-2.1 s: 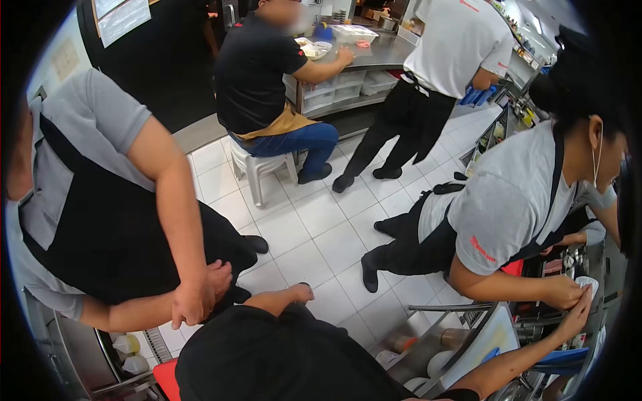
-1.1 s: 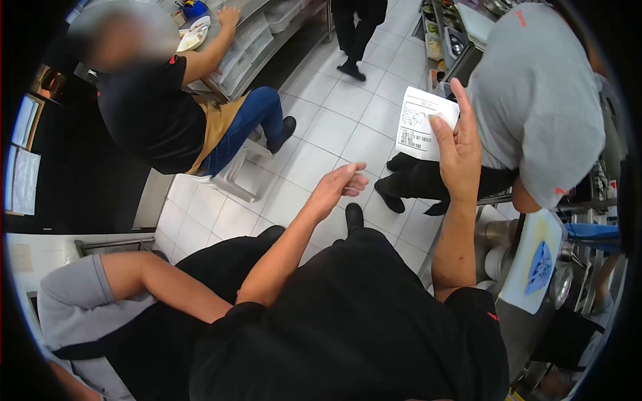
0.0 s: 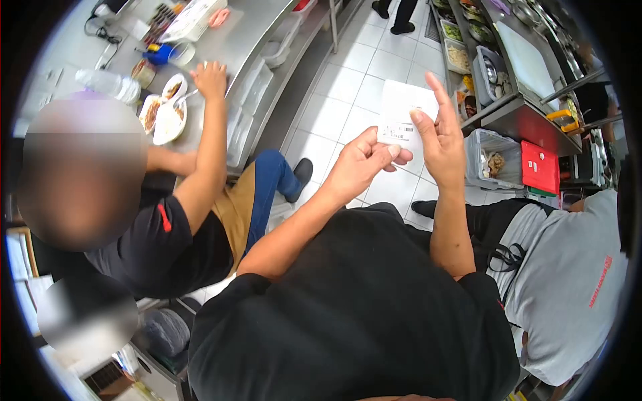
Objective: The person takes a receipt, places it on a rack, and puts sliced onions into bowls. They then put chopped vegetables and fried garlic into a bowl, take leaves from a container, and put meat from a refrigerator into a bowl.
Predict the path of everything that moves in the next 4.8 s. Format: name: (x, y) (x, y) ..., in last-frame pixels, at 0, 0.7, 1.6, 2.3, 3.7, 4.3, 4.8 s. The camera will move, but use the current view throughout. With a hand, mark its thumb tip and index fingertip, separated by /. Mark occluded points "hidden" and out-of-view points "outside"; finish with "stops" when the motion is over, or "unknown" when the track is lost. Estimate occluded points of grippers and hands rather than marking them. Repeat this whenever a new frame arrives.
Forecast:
white paper receipt: (406, 115) (445, 22) outside hidden hidden hidden hidden
left hand: (397, 146)/(402, 139) (433, 17)/(441, 30) outside outside/(477, 3) outside (476, 1)/(475, 7) outside
right hand: (419, 114)/(429, 81) (450, 22)/(453, 8) outside unknown

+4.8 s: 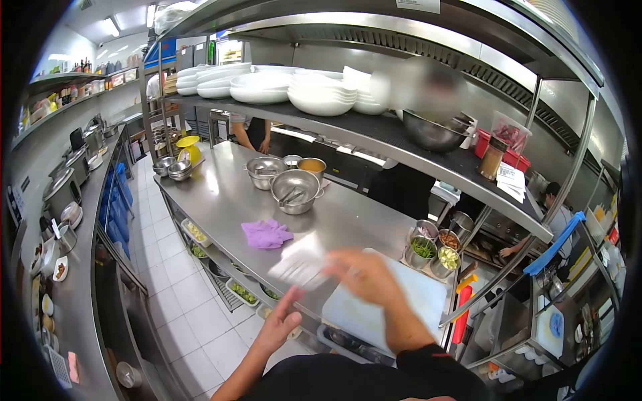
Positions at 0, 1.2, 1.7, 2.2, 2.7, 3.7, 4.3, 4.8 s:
white paper receipt: (301, 264) (249, 278) (267, 279) (285, 279) (372, 238) (521, 135) (520, 135) (512, 179)
white printed order slip: hidden (269, 254) (274, 278) hidden hidden hidden hidden hidden
left hand: (297, 310)/(302, 295) (246, 282)/(245, 269) (260, 272)/(274, 265) (278, 268)/(285, 260) (341, 270)/(324, 232) (356, 321)/(357, 299) (326, 318)/(325, 294) (309, 324)/(310, 303)
right hand: (330, 273)/(327, 263) (292, 244)/(281, 231) (289, 276)/(285, 262) (299, 272)/(298, 252) (392, 260)/(383, 238) (525, 131)/(522, 130) (527, 132)/(523, 133) (524, 161)/(529, 157)

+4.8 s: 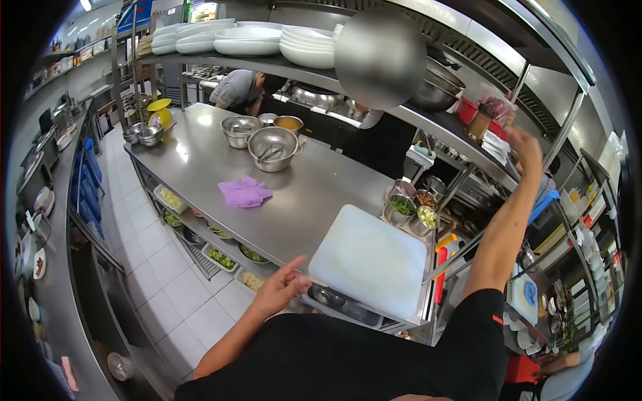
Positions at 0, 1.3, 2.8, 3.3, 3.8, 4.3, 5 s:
steel bowl full of sliced red onions: (403, 189) (284, 220) (272, 199) stops
small steel bowl: hidden hidden (147, 125) (149, 126) (151, 125) (179, 126) (211, 160)
handful of red onion rings: hidden hidden (285, 207) (289, 202) (295, 202) (283, 164) (218, 177)
left hand: (304, 280)/(302, 258) (252, 317)/(247, 310) (145, 179)/(146, 179) (152, 138)/(151, 140) (147, 136)/(147, 138) (168, 140)/(169, 135) (195, 173)/(200, 165)
right hand: (509, 131)/(512, 128) (299, 239)/(294, 234) (274, 198)/(276, 196) (270, 194)/(274, 194) (276, 193)/(280, 194) (260, 155)/(263, 154) (213, 136)/(216, 138)

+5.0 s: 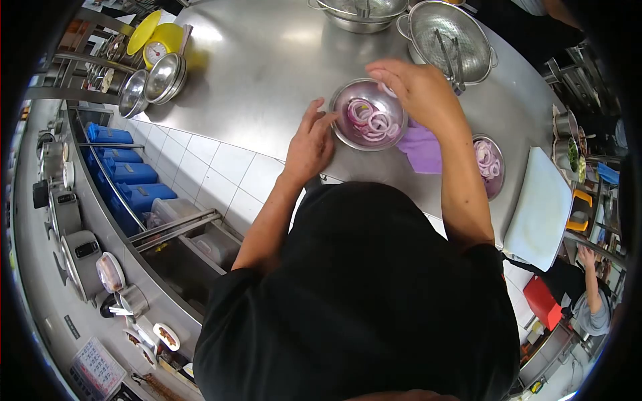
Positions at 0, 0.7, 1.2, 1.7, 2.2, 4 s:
left hand: (332, 136)/(336, 119) (351, 102)/(347, 97) (500, 151)/(507, 140) (350, 107)/(353, 101) (353, 108)/(357, 98) unknown
right hand: (379, 74)/(378, 67) (498, 155)/(494, 154) (522, 161)/(517, 159) (512, 195)/(513, 187) (482, 207)/(489, 192) unknown

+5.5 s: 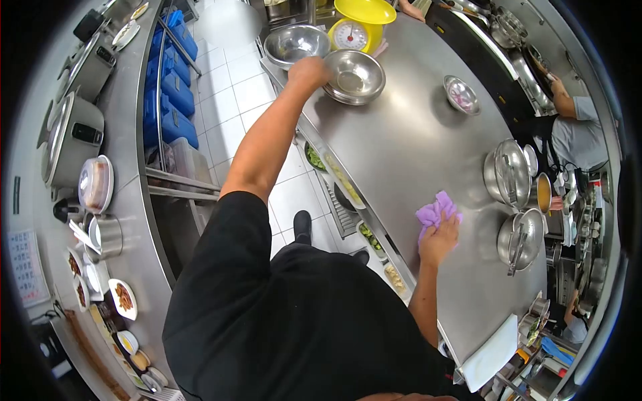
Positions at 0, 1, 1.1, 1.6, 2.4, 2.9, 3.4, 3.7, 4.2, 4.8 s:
small steel bowl: (353, 75) (356, 78) (355, 78) (369, 44) (246, 198) (274, 259) (271, 238) (251, 238) (168, 136) (192, 36)
purple cloth: (437, 214) (438, 215) (437, 217) (438, 215) (448, 202) (448, 212) stops
left hand: (328, 73)/(318, 73) (335, 62)/(332, 58) (334, 57)/(332, 52) (353, 33)/(359, 21) (246, 211)/(246, 202) (270, 271)/(271, 266) (255, 244)/(258, 243) (238, 232)/(245, 224) (158, 138)/(163, 129) (182, 45)/(188, 43)
right hand: (434, 228)/(445, 212) (437, 227)/(446, 213) (437, 227)/(446, 213) (439, 227)/(447, 214) (448, 210)/(457, 197) (356, 319)/(360, 307) (365, 316)/(366, 309) (275, 255)/(268, 246) (218, 160)/(219, 162) (207, 22)/(209, 16)

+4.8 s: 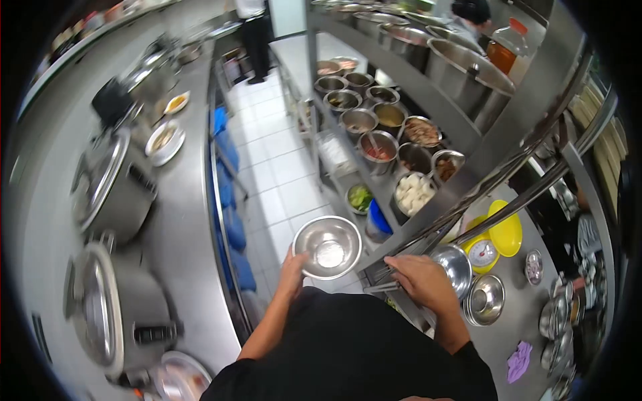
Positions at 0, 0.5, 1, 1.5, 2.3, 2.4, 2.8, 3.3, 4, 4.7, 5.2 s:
small steel bowl: (327, 247) (344, 138) (331, 138) (329, 89) (346, 106) (341, 96) (341, 94) (342, 95) (356, 108) (353, 104) (358, 107)
handful of chopped red and orange vegetables: hidden hidden hidden hidden (342, 106) (328, 87) (337, 95) (337, 96) (349, 110) (346, 106) (350, 110)
metal spoon: hidden (465, 73) (465, 73) hidden hidden hidden hidden hidden hidden (460, 59) (417, 51)
left hand: (306, 253)/(306, 240) (328, 115)/(344, 120) (324, 116)/(339, 124) (326, 64)/(351, 76) (346, 78)/(365, 88) (342, 71)/(362, 82) (339, 69)/(362, 79) (341, 69)/(361, 78) (355, 79)/(379, 87) (352, 74)/(378, 83) (362, 76)/(376, 87)
right hand: (395, 278)/(395, 265) (463, 53)/(463, 38) (406, 21)/(420, 19) (408, 54)/(416, 55) (347, 74)/(348, 69) (342, 86)/(342, 82) (381, 16)/(390, 19) (376, 13)/(383, 16) (486, 84)/(492, 88) (472, 63)/(482, 67) (424, 56)/(443, 59)

